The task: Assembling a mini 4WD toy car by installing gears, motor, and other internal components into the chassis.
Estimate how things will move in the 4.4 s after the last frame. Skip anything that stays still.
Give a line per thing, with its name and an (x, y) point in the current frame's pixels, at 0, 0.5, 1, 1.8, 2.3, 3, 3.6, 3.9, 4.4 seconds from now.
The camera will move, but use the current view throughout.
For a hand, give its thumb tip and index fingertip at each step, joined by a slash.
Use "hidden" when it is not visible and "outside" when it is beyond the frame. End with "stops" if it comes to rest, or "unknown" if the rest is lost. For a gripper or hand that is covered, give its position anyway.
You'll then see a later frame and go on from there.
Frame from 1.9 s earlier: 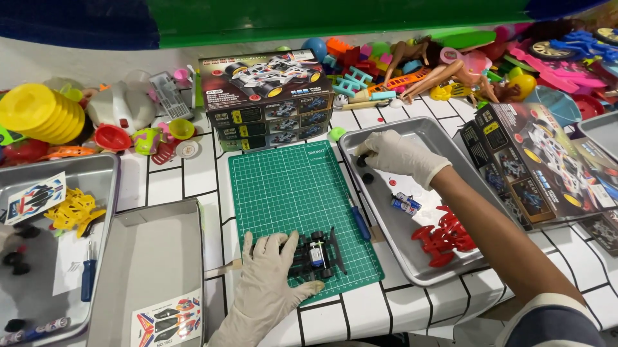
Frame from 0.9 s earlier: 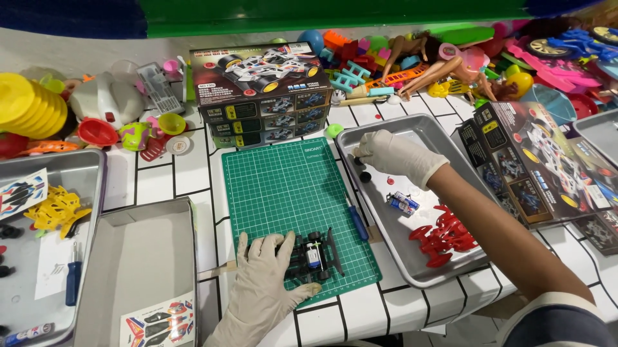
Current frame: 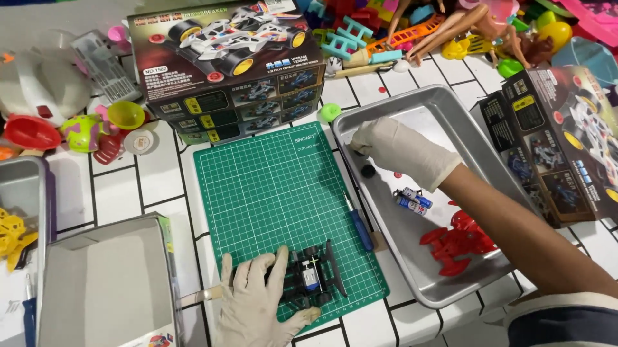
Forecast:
small black wheel: (359, 152) (359, 152) (359, 152) (344, 223) (331, 282) (326, 310) (322, 335) (316, 323) (308, 324)
left hand: (320, 311)/(283, 249) (318, 312)/(284, 251) (316, 312)/(282, 252) outside/(310, 342) (325, 325)/(322, 312) (331, 343)/(324, 328) outside/(322, 346) outside/(316, 331) outside/(311, 327)
right hand: (384, 147)/(377, 152) (365, 149)/(361, 118) (403, 167)/(418, 175) (393, 182)/(382, 188) (358, 331)/(346, 327) (361, 297)/(353, 284) outside outside/(335, 346) outside/(332, 341)

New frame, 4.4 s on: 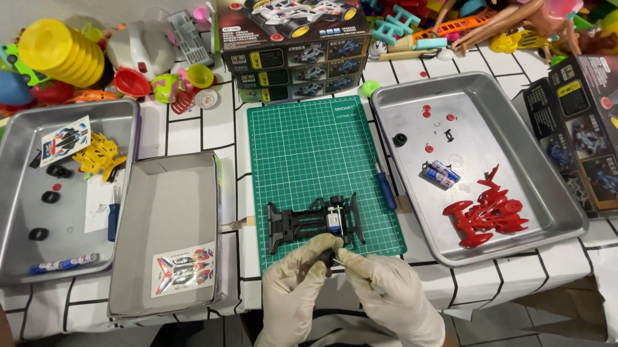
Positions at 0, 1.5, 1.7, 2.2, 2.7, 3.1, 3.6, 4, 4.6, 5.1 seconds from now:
black toy car chassis: (314, 223) (306, 221) (292, 220) (299, 249) (306, 252) (331, 263) (338, 274) (341, 276) (340, 280) (336, 244)
small black wheel: (327, 257) (401, 218) (402, 221) (368, 231) (378, 229) (375, 230) (372, 230) (370, 235) (372, 241) (367, 224)
thin metal axle: (338, 260) hidden (375, 212) (335, 226) (357, 228) (360, 235) hidden hidden hidden hidden
left hand: (326, 261)/(330, 240) (288, 229)/(265, 214) (274, 218)/(259, 198) (292, 224)/(280, 209) (301, 229)/(291, 212) (327, 249)/(313, 242) (347, 259)/(334, 265) (345, 261)/(328, 273) (343, 261)/(319, 284) (331, 232)/(321, 220)
right hand: (352, 267)/(347, 255) (391, 227)/(392, 203) (397, 232)/(400, 205) (367, 241)/(367, 218) (377, 238)/(376, 216) (380, 237)/(375, 214) (378, 240)/(369, 217) (373, 242)/(366, 224) (373, 248)/(370, 230) (372, 240)/(369, 224)

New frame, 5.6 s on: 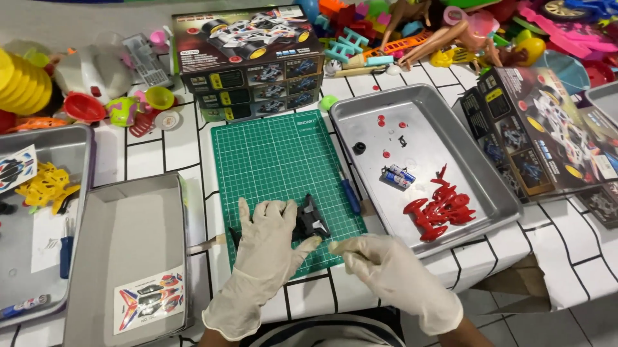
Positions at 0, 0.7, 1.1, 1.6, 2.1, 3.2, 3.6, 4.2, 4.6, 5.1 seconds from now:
black toy car chassis: (295, 224) (291, 226) (300, 233) (306, 255) (306, 254) (298, 245) (292, 245) (266, 213) (278, 211) (284, 207)
small black wheel: hidden hidden hidden (324, 275) (323, 273) hidden hidden (295, 197) (281, 179) (280, 180)
small black wheel: (359, 148) (359, 148) (361, 147) (329, 216) (322, 220) hidden hidden hidden hidden (254, 207)
red toy car body shell: (439, 208) (439, 208) (439, 208) (439, 208) (439, 208) (439, 208) (439, 208) (439, 208) (433, 210) (426, 208)
left hand: (319, 239)/(292, 204) (320, 248)/(281, 205) (324, 258)/(303, 212) (332, 286)/(314, 225) (324, 274)/(313, 226) (294, 285)/(263, 220) (286, 279)/(259, 221) (288, 268)/(228, 204) (310, 254)/(267, 214) (356, 260)/(334, 226)
right hand: (350, 254)/(344, 268) (439, 180)/(431, 176) (363, 149)/(362, 144) (331, 224)/(322, 215) (326, 221)/(314, 216) (323, 267)/(300, 197) (315, 263)/(293, 209) (396, 176)/(390, 133) (453, 197)/(451, 180) (452, 179)/(443, 181)

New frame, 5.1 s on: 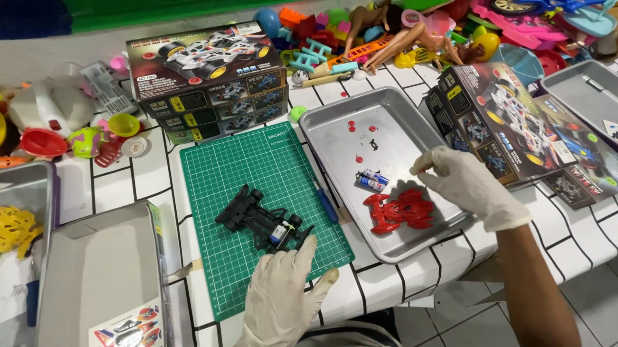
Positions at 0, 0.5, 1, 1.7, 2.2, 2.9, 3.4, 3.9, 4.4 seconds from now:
black toy car chassis: (264, 224) (264, 224) (264, 224) (264, 224) (264, 224) (264, 224) (262, 222) (246, 236) (258, 255)
small black wheel: (256, 195) (256, 195) (256, 195) (256, 195) (256, 195) (256, 195) (255, 196) (230, 211) hidden
red toy car body shell: (400, 210) (399, 211) (303, 274) (254, 276) (261, 292) (251, 280) (292, 241) (265, 256) (234, 259)
left hand: (335, 270)/(312, 238) (351, 277)/(333, 254) (322, 273)/(313, 244) (287, 275)/(262, 249) (304, 287)/(272, 258) (299, 301)/(264, 249) (233, 227)/(204, 218) (216, 252)/(210, 238) (218, 278)/(224, 239)
right hand: (422, 179)/(415, 181) (418, 206)/(411, 207) (342, 252)/(339, 245) (311, 268)/(306, 253) (314, 281)/(319, 269) (289, 300)/(287, 259) (327, 255)/(325, 220) (306, 272)/(303, 240) (284, 271)/(270, 239)

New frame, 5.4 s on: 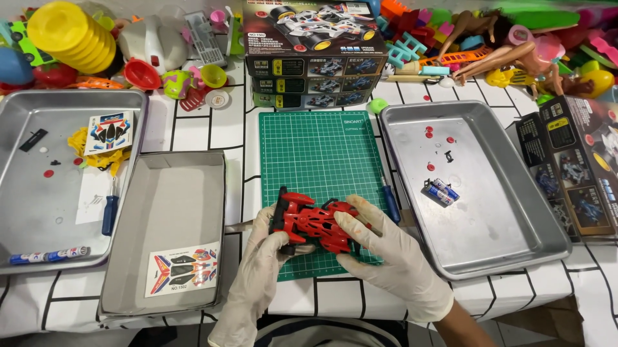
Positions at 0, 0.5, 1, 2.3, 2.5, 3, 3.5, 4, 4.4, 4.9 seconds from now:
black toy car chassis: (314, 231) (312, 232) (316, 234) (316, 248) (322, 248) (320, 264) (330, 285) (339, 297) (339, 296) (283, 245)
red toy car body shell: (319, 224) (317, 225) (318, 227) (321, 263) (328, 262) (328, 282) (348, 312) (355, 323) (361, 318) (285, 242)
left hand: (288, 235)/(296, 208) (277, 221)/(290, 216) (279, 224)/(291, 219) (264, 246)/(263, 221) (278, 252)/(276, 224) (287, 264)/(290, 242) (284, 262)/(306, 257) (302, 279)/(310, 267) (307, 284)/(314, 259) (258, 235)/(261, 215)
right hand: (339, 254)/(338, 215) (338, 253)/(334, 218) (341, 254)/(334, 221) (339, 266)/(353, 235) (346, 266)/(366, 236) (349, 286)/(363, 248) (358, 304)/(367, 272) (386, 315)/(374, 290) (381, 310)/(375, 283) (316, 275)/(314, 227)

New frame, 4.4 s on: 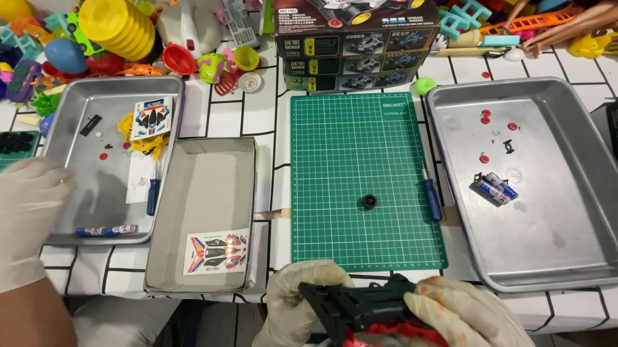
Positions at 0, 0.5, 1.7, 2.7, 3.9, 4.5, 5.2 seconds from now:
black toy car chassis: (365, 307) (309, 243) (344, 278) (349, 282) (347, 314) (349, 261) (331, 238)
small black wheel: (368, 201) (368, 201) (355, 243) (358, 251) hidden (370, 239) hidden
red toy car body shell: (388, 333) (311, 240) (345, 280) (351, 285) (355, 317) (343, 266) (333, 238)
left hand: (331, 290)/(339, 264) (283, 232)/(288, 209) (321, 249)/(333, 232) (322, 259)/(313, 231) (372, 301)/(347, 176) (337, 224)/(335, 195) (272, 233)/(343, 209)
right hand: (412, 324)/(407, 295) (342, 277)/(343, 225) (361, 253)/(358, 228) (367, 262)/(369, 261) outside/(346, 275) (393, 266)/(367, 188) (365, 268)/(365, 231)

